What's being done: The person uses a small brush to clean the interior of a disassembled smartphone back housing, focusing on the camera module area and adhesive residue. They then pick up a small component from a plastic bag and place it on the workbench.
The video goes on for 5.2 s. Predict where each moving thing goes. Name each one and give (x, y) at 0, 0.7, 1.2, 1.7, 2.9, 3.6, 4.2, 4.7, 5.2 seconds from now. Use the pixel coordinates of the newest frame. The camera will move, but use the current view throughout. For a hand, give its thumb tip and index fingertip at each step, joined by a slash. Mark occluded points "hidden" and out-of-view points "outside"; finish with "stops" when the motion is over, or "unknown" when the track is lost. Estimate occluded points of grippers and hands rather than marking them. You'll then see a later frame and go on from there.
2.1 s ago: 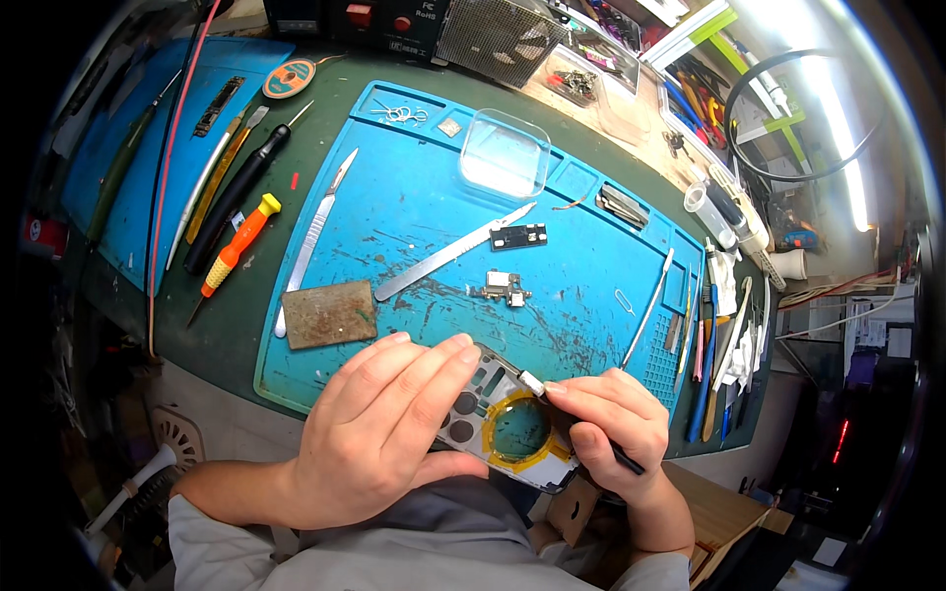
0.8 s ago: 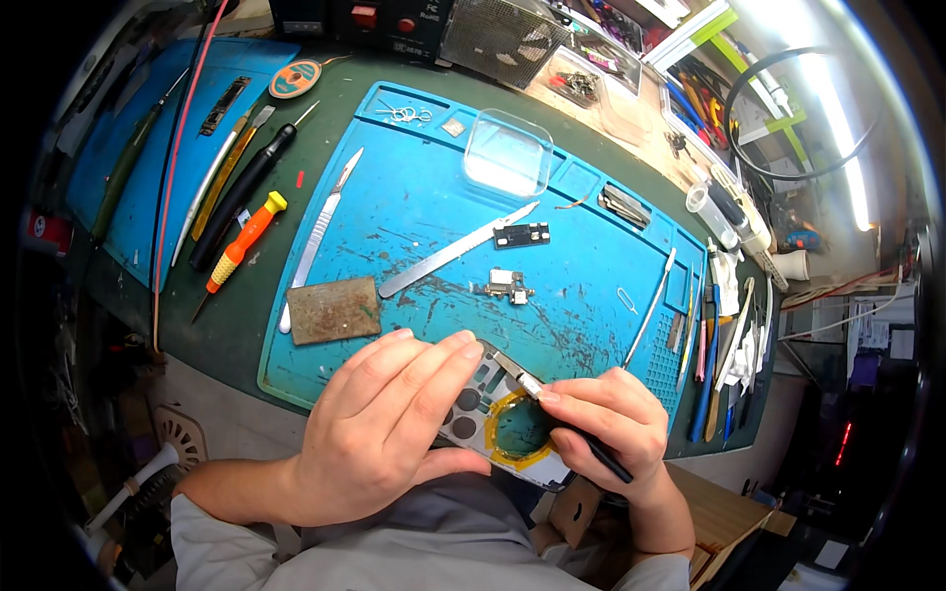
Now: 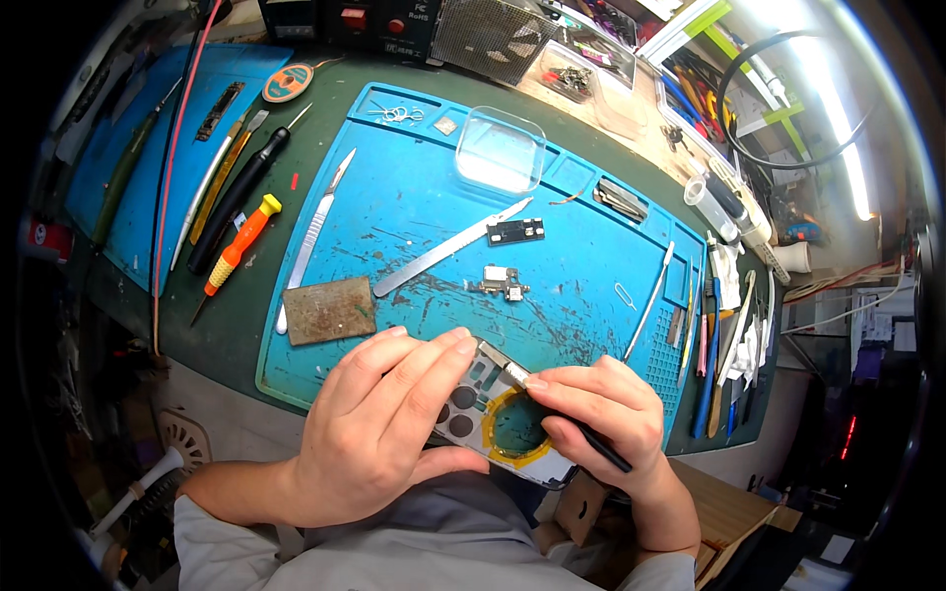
black-handled scraper knife with white collar: (554, 405) (546, 399) (546, 398) (545, 400) (546, 403) (539, 406) (536, 406) (529, 414) (526, 415)
left hand: (478, 465)/(464, 344) (476, 466)/(447, 327) (476, 466)/(445, 326) (475, 465)/(445, 327) (475, 465)/(445, 326) (470, 457)/(448, 333) (476, 463)/(444, 331) (483, 458)/(459, 333) (489, 459)/(459, 335)
right hand: (542, 423)/(532, 386) (537, 418)/(526, 381) (535, 419)/(524, 382) (532, 417)/(520, 380) (533, 422)/(523, 384) (527, 428)/(517, 384) (531, 424)/(516, 385) (527, 443)/(512, 391) (527, 434)/(505, 388)

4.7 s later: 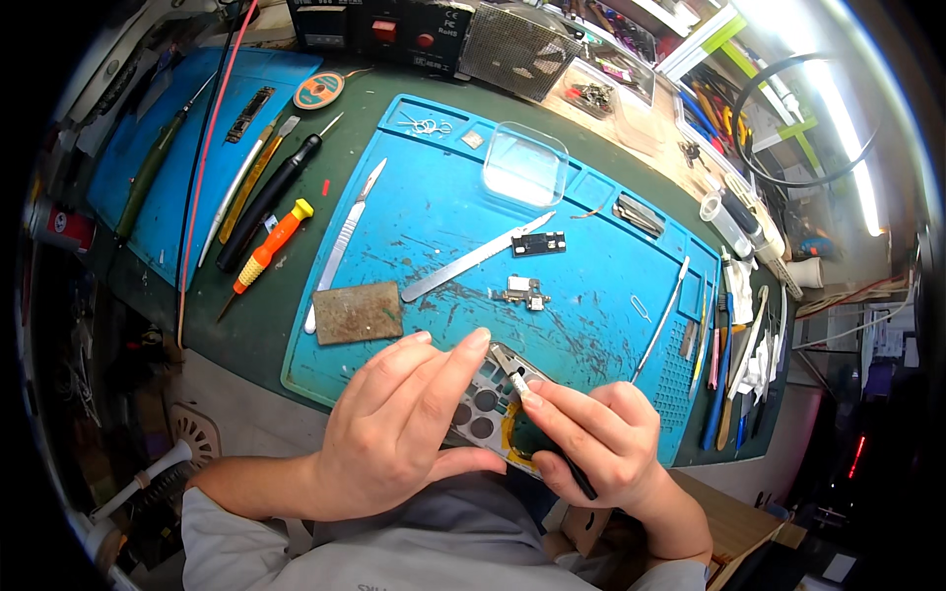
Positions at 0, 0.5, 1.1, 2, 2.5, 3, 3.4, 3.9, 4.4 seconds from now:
smartphone back housing with yellow ring: (532, 431) (532, 432) (532, 432) (533, 432) (532, 432) (539, 428) (537, 425) (530, 424) (481, 464)
black-handled scraper knife with white collar: (544, 420) (541, 421) (539, 420) (541, 422) (539, 420) (573, 405) (584, 534) (627, 452) (623, 469)
right hand: (540, 448)/(529, 397) (541, 439)/(522, 394) (541, 436)/(522, 393) (542, 437)/(521, 394) (542, 435)/(520, 393) (569, 426)/(566, 374) (600, 526)/(560, 526) (609, 489)/(604, 414) (597, 481)/(610, 448)

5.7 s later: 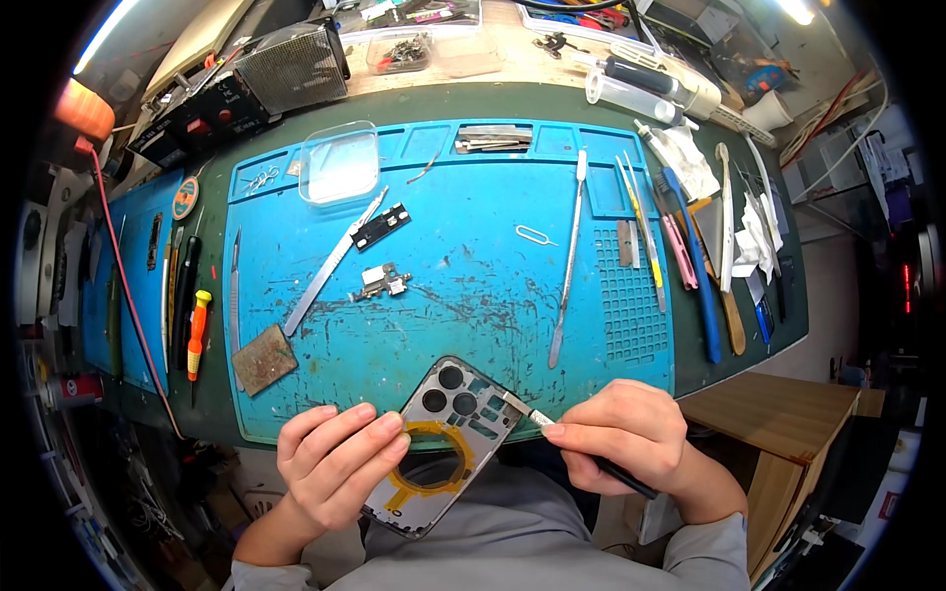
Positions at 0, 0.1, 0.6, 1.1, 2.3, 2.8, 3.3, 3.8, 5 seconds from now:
black-handled scraper knife with white collar: (579, 445) (579, 445) (578, 444) (571, 442) (549, 427) (546, 425) (546, 420) (541, 412) (551, 414)
right hand: (572, 447)/(551, 428) (571, 446)/(551, 427) (569, 447)/(548, 425) (565, 446)/(542, 421) (532, 428)/(517, 406) (528, 425)/(512, 402) (526, 422)/(508, 397) (539, 428)/(511, 394) (544, 419)/(514, 394)

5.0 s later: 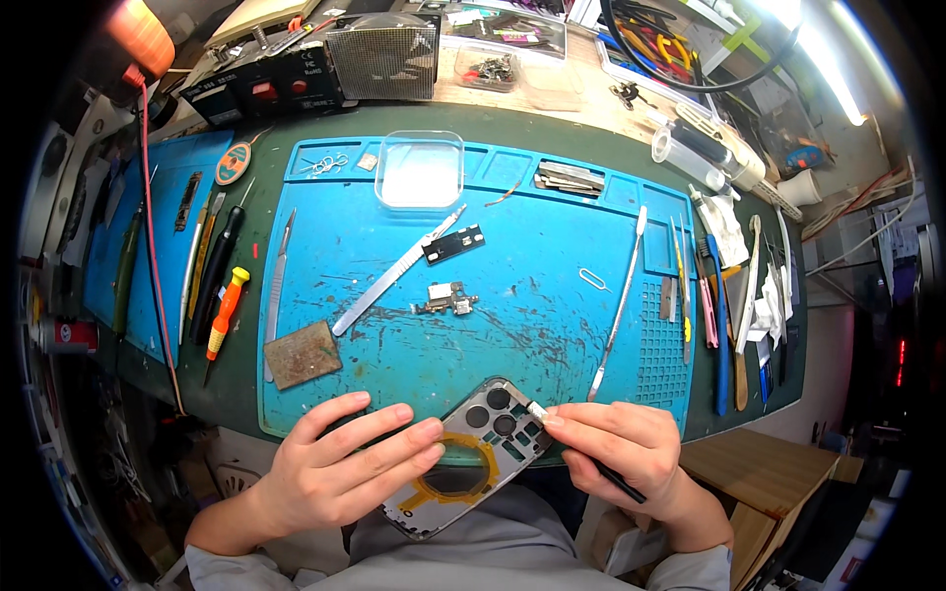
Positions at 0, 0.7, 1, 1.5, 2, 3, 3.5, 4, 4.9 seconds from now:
smartphone back housing with yellow ring: (460, 464) (459, 464) (459, 464) (450, 460) (445, 458) (446, 458) (444, 457) (433, 451) (414, 431)
black-handled scraper knife with white collar: (576, 443) (576, 442) (576, 442) (571, 443) (564, 440) (572, 439) (576, 438) (573, 439) (583, 425)

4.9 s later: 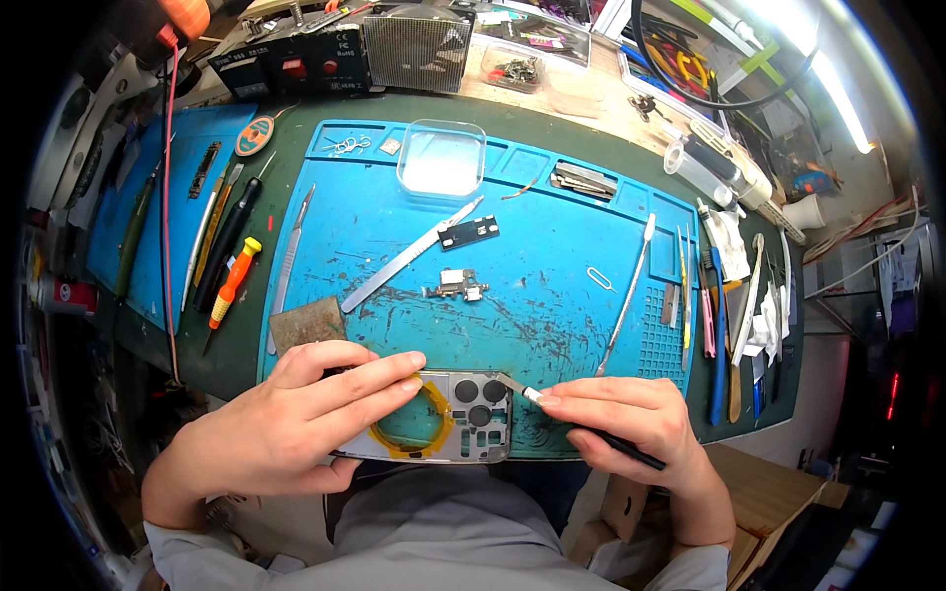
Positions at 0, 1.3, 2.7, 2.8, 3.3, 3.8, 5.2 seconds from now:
smartphone back housing with yellow ring: (412, 417) (426, 421) (425, 418) (425, 418) (425, 417) (426, 418) (561, 395)
black-handled scraper knife with white collar: (581, 421) (597, 428) (598, 425) (599, 423) (601, 420) (606, 413) (677, 387)
left hand: (339, 456)/(409, 388) (383, 473)/(440, 399) unknown
right hand: (571, 433)/(546, 403) (589, 437)/(571, 415) (590, 447)/(569, 422) (589, 445)/(571, 418) (598, 443)/(578, 417) (608, 441)/(586, 407) (650, 395)/(659, 351)

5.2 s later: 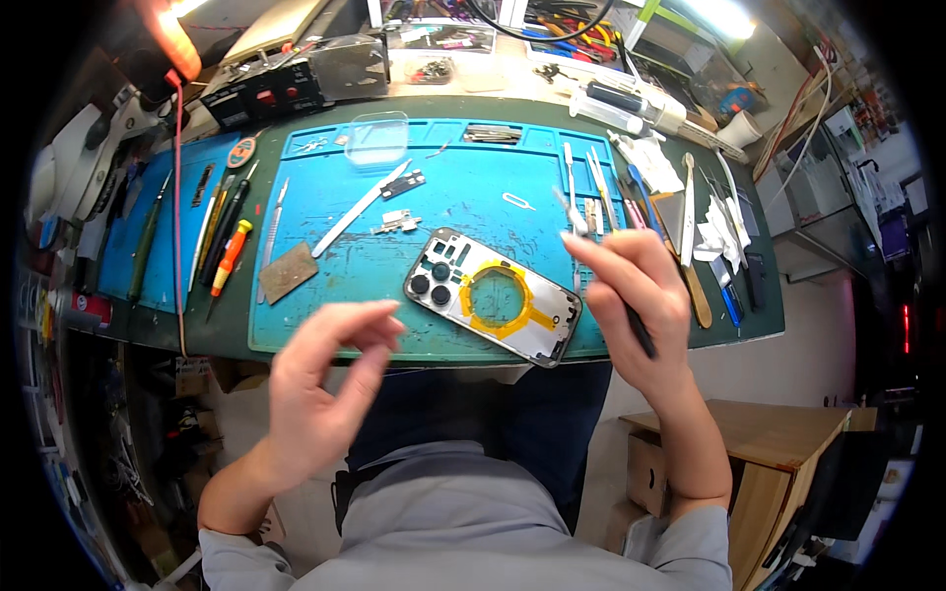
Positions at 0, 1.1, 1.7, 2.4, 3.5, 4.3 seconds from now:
black-handled scraper knife with white collar: (605, 272) (617, 386) (620, 382) (617, 386) (609, 392) (609, 391)
left hand: (381, 359)/(390, 307) (461, 348)/(477, 240) (464, 350)/(477, 243) unknown
right hand: (581, 285)/(574, 240) (607, 399)/(598, 381) (613, 395)/(602, 378) (606, 400)/(597, 380) (598, 405)/(587, 383) (598, 402)/(587, 384)

